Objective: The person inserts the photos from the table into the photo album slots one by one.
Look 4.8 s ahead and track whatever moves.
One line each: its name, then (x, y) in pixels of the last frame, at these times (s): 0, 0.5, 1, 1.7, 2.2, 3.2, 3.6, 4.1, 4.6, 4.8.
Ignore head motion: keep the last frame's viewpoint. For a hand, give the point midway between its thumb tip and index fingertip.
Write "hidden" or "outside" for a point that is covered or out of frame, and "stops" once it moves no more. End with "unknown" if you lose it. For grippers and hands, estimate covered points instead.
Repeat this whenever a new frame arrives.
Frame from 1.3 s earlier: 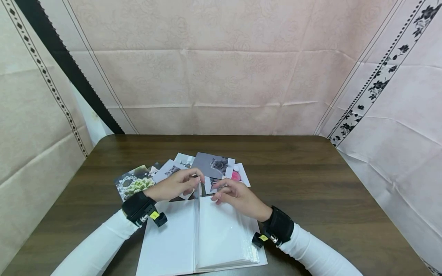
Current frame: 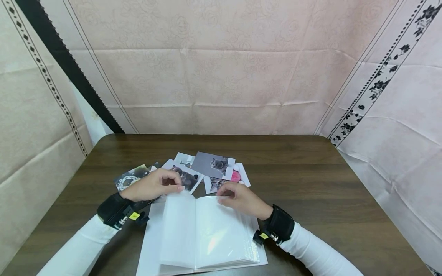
left hand: (180, 191) (176, 196) (176, 201) (179, 204) stops
right hand: (216, 200) (218, 204) (220, 204) (223, 202) (223, 191) (220, 161) (218, 164) (218, 164) (223, 160) (227, 156)

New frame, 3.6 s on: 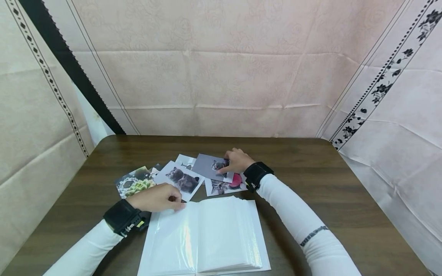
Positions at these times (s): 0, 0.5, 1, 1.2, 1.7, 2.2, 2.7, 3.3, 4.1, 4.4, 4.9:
photo of gray cat on gray background: (213, 168) (211, 167) (215, 165) (219, 163) (218, 157) (212, 163) (206, 172) (200, 173) (198, 173) (197, 170) (195, 168)
left hand: (179, 209) (179, 208) (180, 208) (179, 207) (178, 205) (177, 205) (175, 204) stops
right hand: (220, 166) (219, 166) (225, 162) (228, 158) (229, 151) (224, 156) (217, 161) (212, 164) (210, 174) (209, 172) (208, 171)

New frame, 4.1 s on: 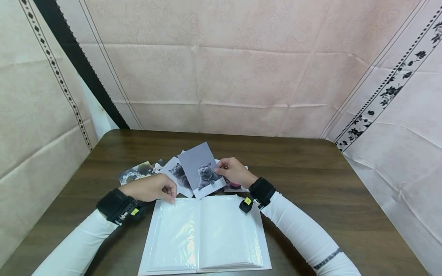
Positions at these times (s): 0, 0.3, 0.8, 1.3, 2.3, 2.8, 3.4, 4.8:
photo of gray cat on gray background: (202, 170) (200, 167) (199, 165) (198, 165) (195, 166) (190, 166) (186, 170) (182, 173)
left hand: (173, 202) (174, 201) (176, 201) (176, 201) (171, 202) (169, 200) (168, 199) (166, 196)
right hand: (214, 172) (213, 169) (211, 169) (210, 168) (208, 169) (205, 169) (200, 172) (196, 176)

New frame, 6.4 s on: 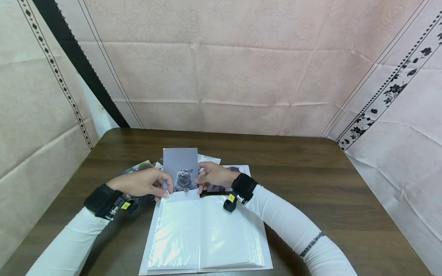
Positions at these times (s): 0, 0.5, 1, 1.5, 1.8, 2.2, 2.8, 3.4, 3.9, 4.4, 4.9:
photo of gray cat on gray background: (181, 174) (182, 176) (183, 176) (184, 178) (184, 180) (185, 180) (185, 184) (184, 188) (185, 190) (183, 193) (183, 195)
right hand: (193, 179) (193, 178) (192, 154) (191, 158) (193, 160) (194, 160) (194, 164) (193, 168) (192, 170) (191, 173) (190, 174)

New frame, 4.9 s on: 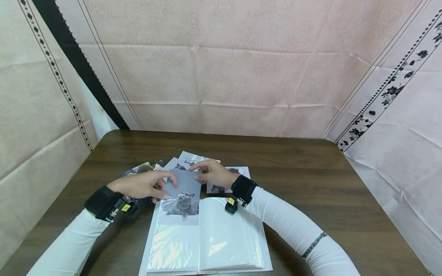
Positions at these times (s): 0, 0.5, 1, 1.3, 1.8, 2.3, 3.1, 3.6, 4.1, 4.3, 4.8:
photo of gray cat on gray background: (183, 196) (182, 198) (182, 202) (182, 204) (182, 206) (181, 209) (180, 214) (179, 218) (179, 222) (179, 223) (178, 227)
left hand: (172, 192) (174, 182) (174, 184) (174, 185) (174, 187) (174, 188) (174, 191) (173, 193) (172, 195) stops
right hand: (190, 175) (190, 177) (193, 180) (194, 182) (194, 184) (195, 186) (196, 190) (196, 192) (195, 195) stops

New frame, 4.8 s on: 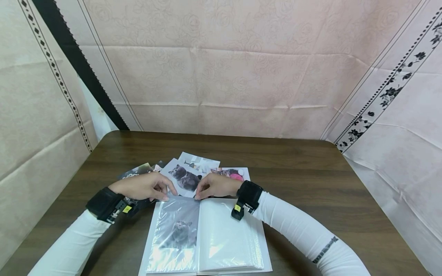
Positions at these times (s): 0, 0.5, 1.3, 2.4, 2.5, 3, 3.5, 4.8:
photo of gray cat on gray background: (178, 228) (177, 231) (177, 235) stops
photo of kitten with pink yarn ball: (229, 179) (229, 179) (229, 179) (229, 179) (229, 179) (229, 179) (228, 181) (230, 170)
left hand: (171, 197) (171, 198) (170, 199) (176, 194) (177, 194) (186, 193) (194, 193) (194, 189)
right hand: (194, 198) (194, 200) (196, 197) (218, 184) (220, 182) (227, 176) (226, 177) (232, 158)

